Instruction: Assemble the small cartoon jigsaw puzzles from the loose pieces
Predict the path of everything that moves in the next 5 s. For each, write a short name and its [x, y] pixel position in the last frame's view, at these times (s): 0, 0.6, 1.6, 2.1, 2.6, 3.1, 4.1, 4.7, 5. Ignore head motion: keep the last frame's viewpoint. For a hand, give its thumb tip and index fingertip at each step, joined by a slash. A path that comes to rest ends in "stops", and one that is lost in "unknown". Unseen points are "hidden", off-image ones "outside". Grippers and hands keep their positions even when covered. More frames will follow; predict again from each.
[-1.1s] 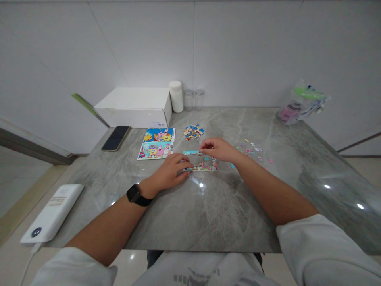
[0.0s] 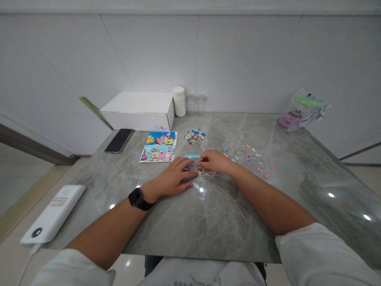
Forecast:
left hand: [192, 185]/[199, 176] [192, 186]/[199, 176] [192, 186]/[200, 176] [193, 186]/[201, 178] [182, 162]/[184, 154] [178, 158]/[179, 159] [181, 161]/[181, 164] [182, 162]/[184, 159] [182, 163]/[185, 160]
right hand: [199, 164]/[199, 166] [199, 165]/[199, 167] [202, 163]/[201, 163] [205, 166]/[203, 166] [233, 137]/[233, 138] [252, 132]/[253, 134] [246, 148]/[239, 148] [226, 156]/[225, 154] [227, 157]/[223, 156]

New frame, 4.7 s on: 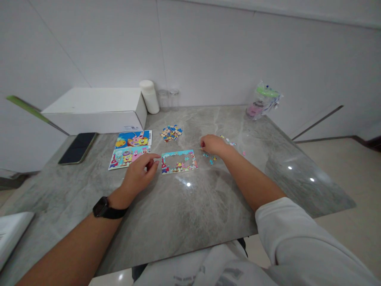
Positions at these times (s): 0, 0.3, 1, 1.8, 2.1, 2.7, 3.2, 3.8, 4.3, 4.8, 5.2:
small yellow and blue puzzle piece: [202, 149] [202, 149] [200, 149] [190, 147] [190, 148] [181, 158] stops
left hand: [157, 162]/[159, 158] [158, 163]/[161, 159] [160, 164]/[163, 161] [162, 167]/[167, 165] [161, 168]/[167, 166] [176, 183]/[183, 176] [178, 187]/[185, 178] [177, 187]/[185, 179] [177, 187]/[185, 179] [177, 187]/[185, 178] [167, 170]/[171, 167]
right hand: [204, 149]/[202, 148] [204, 150]/[201, 149] [203, 151]/[200, 150] [192, 148]/[193, 147] [192, 148]/[192, 148] [182, 157]/[182, 158] [181, 159]/[181, 160] [182, 158]/[182, 159] [182, 159]/[182, 159] [182, 155]/[181, 154] [205, 132]/[206, 132]

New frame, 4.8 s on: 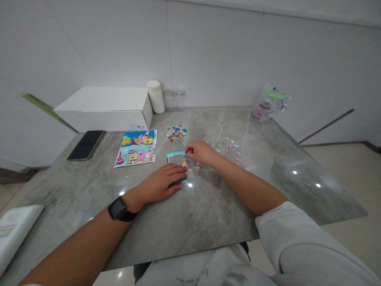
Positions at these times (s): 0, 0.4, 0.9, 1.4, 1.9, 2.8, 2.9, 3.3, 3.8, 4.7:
small pale multicolored puzzle piece: [218, 150] [218, 150] [218, 150] [216, 149] [197, 145] [172, 158] [172, 158] [186, 149] [181, 158] [184, 162]
left hand: [182, 187]/[190, 178] [172, 170]/[176, 167] [167, 164]/[169, 164] [168, 166]/[171, 164] [169, 166]/[172, 165] [171, 162]/[169, 167] [171, 160]/[170, 166] [177, 160]/[178, 152] [179, 164]/[182, 160] [181, 163]/[182, 163]
right hand: [187, 155]/[186, 154] [211, 132]/[211, 133] [219, 153]/[220, 152] [219, 152]/[217, 150] [199, 146]/[200, 145] [174, 161]/[175, 156] [175, 159]/[176, 155] [186, 152]/[187, 146] [182, 159]/[182, 154] [191, 158]/[186, 163]

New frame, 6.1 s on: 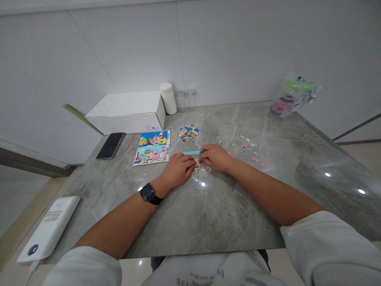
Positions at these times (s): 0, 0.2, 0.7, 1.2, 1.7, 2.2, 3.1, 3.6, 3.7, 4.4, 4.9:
left hand: [195, 167]/[198, 165] [195, 167]/[198, 165] [193, 166]/[198, 164] [186, 158]/[186, 161] [185, 157]/[181, 165] [185, 158]/[182, 165] [186, 158]/[187, 162] [187, 158]/[187, 162] [186, 158]/[187, 162] [169, 145]/[175, 149] [171, 146]/[177, 150]
right hand: [203, 159]/[199, 162] [204, 159]/[199, 162] [205, 154]/[199, 158] [244, 131]/[241, 131] [253, 144]/[248, 143] [246, 148]/[244, 147] [242, 148]/[242, 147] [242, 145]/[241, 144] [239, 147]/[237, 145] [232, 155]/[229, 154] [233, 154]/[229, 153]

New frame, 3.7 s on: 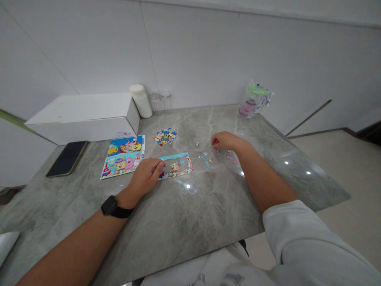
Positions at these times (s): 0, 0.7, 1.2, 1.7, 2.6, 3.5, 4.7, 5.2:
small light blue puzzle piece: [205, 154] [205, 154] [205, 153] [190, 140] [161, 159] [161, 160] [163, 163] [163, 164]
left hand: [163, 164]/[165, 168] [142, 152]/[150, 156] [144, 153]/[152, 156] [149, 154]/[154, 157] [161, 161]/[159, 166] [159, 160]/[158, 164] [161, 173]/[160, 163] [161, 175]/[161, 165]
right hand: [215, 147]/[213, 146] [209, 156]/[206, 155] [210, 155]/[206, 153] [191, 141]/[189, 141] [161, 164]/[161, 158] [162, 161]/[165, 158] [166, 166]/[164, 167] [166, 163]/[164, 164]

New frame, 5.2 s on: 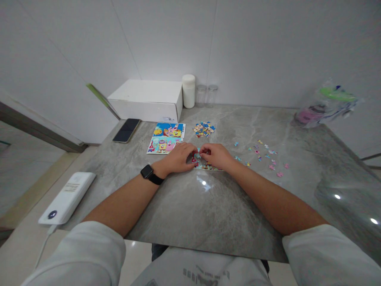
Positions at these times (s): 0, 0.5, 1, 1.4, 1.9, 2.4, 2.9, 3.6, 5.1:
left hand: [196, 164]/[197, 155] [197, 165]/[198, 153] [196, 164]/[197, 152] [197, 162]/[196, 150] [196, 162]/[196, 151] [196, 162]/[196, 152] [197, 162]/[195, 156] [196, 162]/[198, 150] [192, 149]/[184, 158]
right hand: [202, 155]/[200, 155] [202, 154]/[201, 154] [202, 157]/[201, 156] [201, 158]/[201, 155] [200, 154]/[200, 152] [199, 155]/[199, 153] [200, 155]/[200, 154] [203, 152]/[200, 151] [283, 111]/[280, 113]

